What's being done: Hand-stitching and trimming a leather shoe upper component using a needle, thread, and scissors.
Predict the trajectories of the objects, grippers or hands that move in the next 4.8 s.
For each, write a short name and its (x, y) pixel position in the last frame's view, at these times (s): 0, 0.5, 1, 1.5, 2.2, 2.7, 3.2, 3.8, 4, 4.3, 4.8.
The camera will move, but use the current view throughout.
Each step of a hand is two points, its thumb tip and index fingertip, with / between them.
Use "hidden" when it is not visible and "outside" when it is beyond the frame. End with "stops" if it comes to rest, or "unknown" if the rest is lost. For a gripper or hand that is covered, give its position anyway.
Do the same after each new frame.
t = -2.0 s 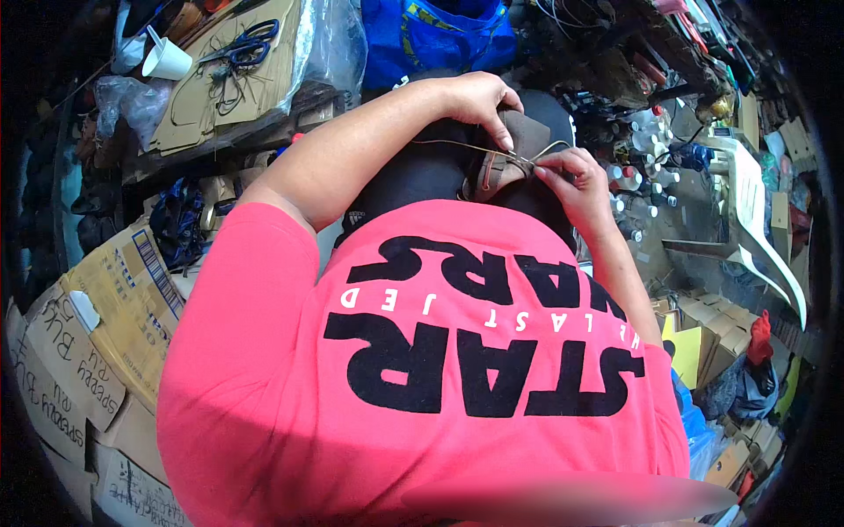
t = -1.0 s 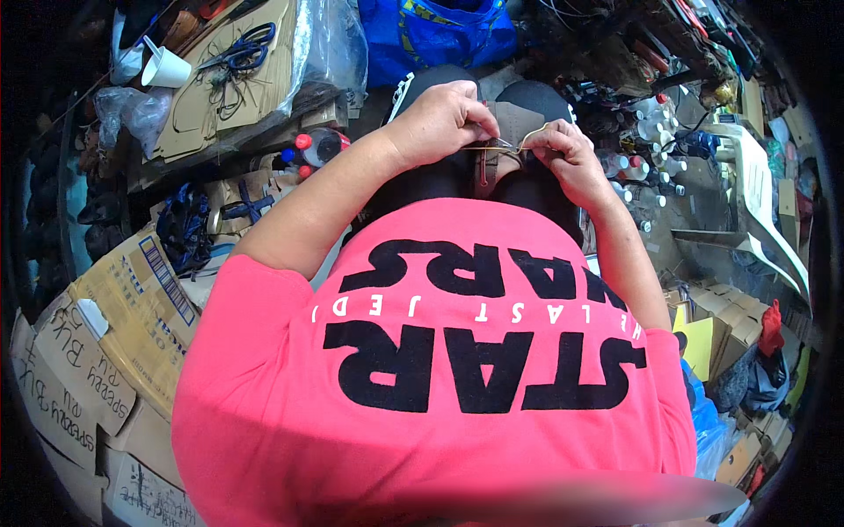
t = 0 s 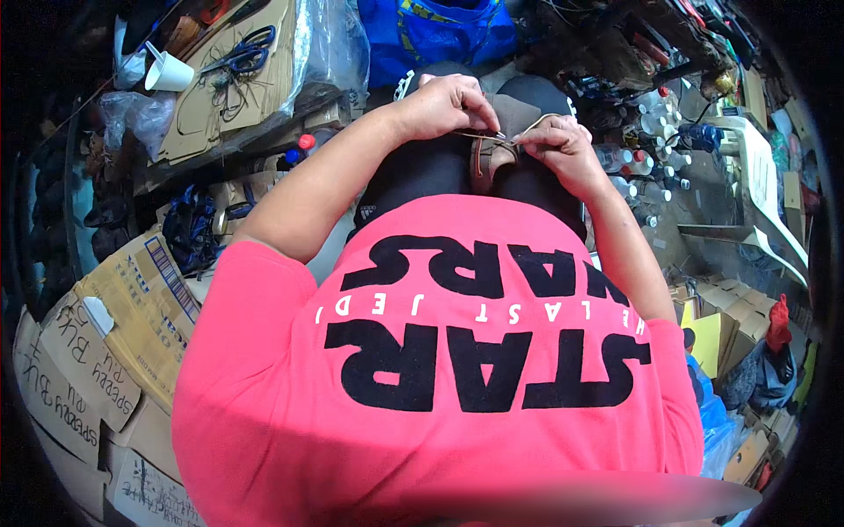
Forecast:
left hand: (483, 131)/(498, 127) (487, 139)/(496, 130) (477, 126)/(473, 123) (470, 134)/(477, 133) (297, 52)/(309, 59) (452, 98)/(458, 75) (485, 122)/(496, 90) (489, 128)/(506, 94) stops
right hand: (533, 149)/(522, 139) (520, 157)/(519, 142) (536, 149)/(540, 146) (535, 152)/(526, 146) (643, 110)/(634, 111) (578, 158)/(573, 147) (539, 146)/(532, 135) (534, 148)/(528, 138) (529, 148)/(524, 138) (528, 146)/(526, 138) (538, 150)/(528, 138)

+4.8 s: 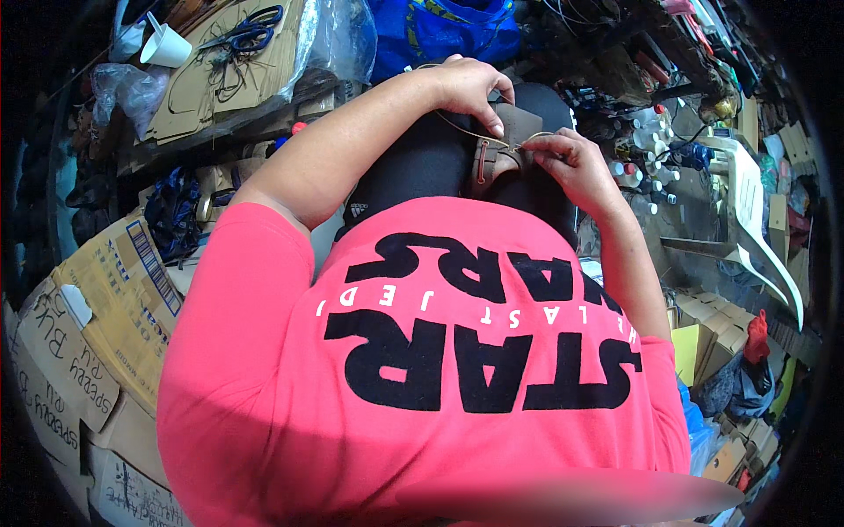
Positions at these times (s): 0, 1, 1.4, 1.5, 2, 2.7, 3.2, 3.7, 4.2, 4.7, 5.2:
left hand: (495, 135)/(505, 102) (478, 108)/(499, 101) (469, 123)/(480, 122) (469, 125)/(480, 124) (468, 138)/(482, 134) (476, 127)/(489, 125) (464, 134)/(471, 128) (477, 133)/(479, 127) (488, 133)/(489, 126) (485, 136)/(487, 131) (337, 78)/(340, 80)
right hand: (538, 157)/(530, 145) (534, 166)/(522, 152) (540, 152)/(523, 140) (539, 151)/(523, 140) (536, 155)/(520, 143) (536, 155)/(518, 140) (527, 161)/(521, 145) (517, 160)/(514, 146) (512, 144)/(516, 145) (522, 151)/(516, 147) (621, 155)/(617, 156)

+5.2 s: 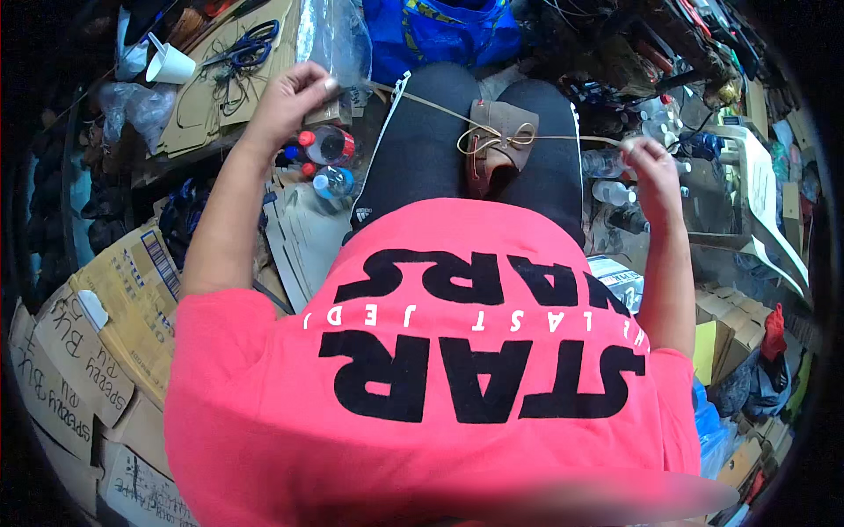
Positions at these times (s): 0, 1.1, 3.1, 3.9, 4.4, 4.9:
brown leather shoe upper: (500, 142) (506, 150) (508, 157) stops
tan thread with needles: (505, 138) (519, 151) (517, 158) stops
left hand: (336, 86)/(339, 88) (479, 140)/(507, 109) (499, 145)/(510, 116) stops
right hand: (624, 147)/(621, 149) (534, 142)/(540, 115) (538, 167)/(533, 155) stops

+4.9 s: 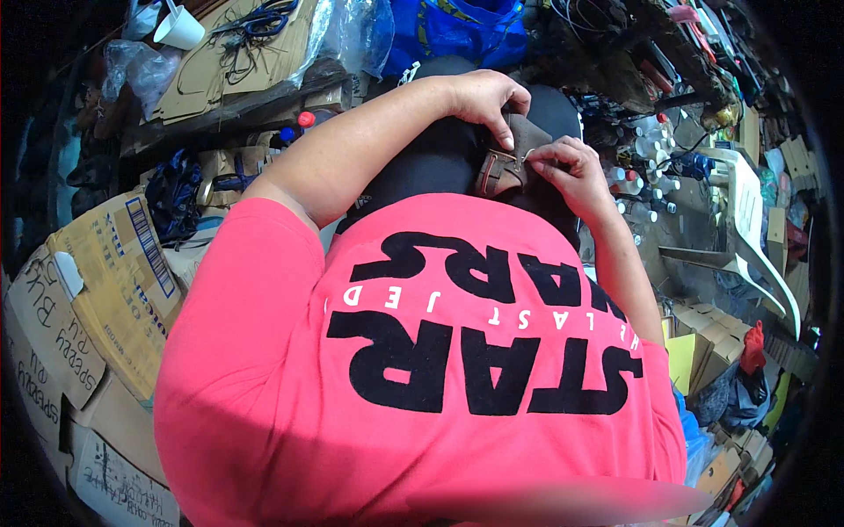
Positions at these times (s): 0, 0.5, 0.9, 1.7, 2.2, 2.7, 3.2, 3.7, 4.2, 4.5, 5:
tan thread with needles: (521, 159) (519, 158) (509, 157) (507, 155) (504, 156) (510, 152) (507, 156) (502, 150) (506, 154) (499, 156) (495, 155)
left hand: (502, 147)/(514, 119) (500, 133)/(511, 110) (474, 139)/(486, 136) (471, 150)/(489, 151) (486, 157)/(488, 146) (477, 151)/(474, 143) (453, 143)/(465, 145) (394, 40)/(408, 51) (314, 80)/(321, 84) (147, 425)/(159, 421) outside
right hand: (535, 168)/(533, 159) (527, 173)/(528, 164) (541, 178)/(521, 163) (535, 170)/(522, 156) (515, 167)/(515, 153) (536, 165)/(541, 164) (536, 165)/(534, 163) (607, 108)/(593, 111) (648, 174)/(644, 181) (636, 170)/(634, 178) (631, 173)/(629, 180)

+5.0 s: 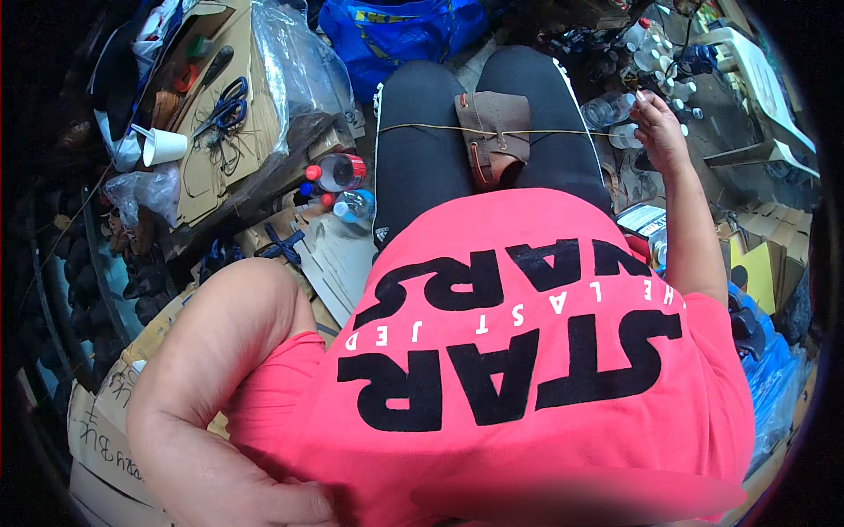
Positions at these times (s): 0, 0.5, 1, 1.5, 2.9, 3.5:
left hand: outside (440, 165)/(458, 125) (489, 120)/(486, 91) (490, 124)/(487, 94) (493, 123)/(485, 95) (451, 161)/(450, 143)
right hand: (638, 94)/(640, 103) (553, 91)/(550, 65) (533, 108)/(532, 78) (542, 133)/(537, 124) (534, 126)/(525, 119) (534, 141)/(520, 130)

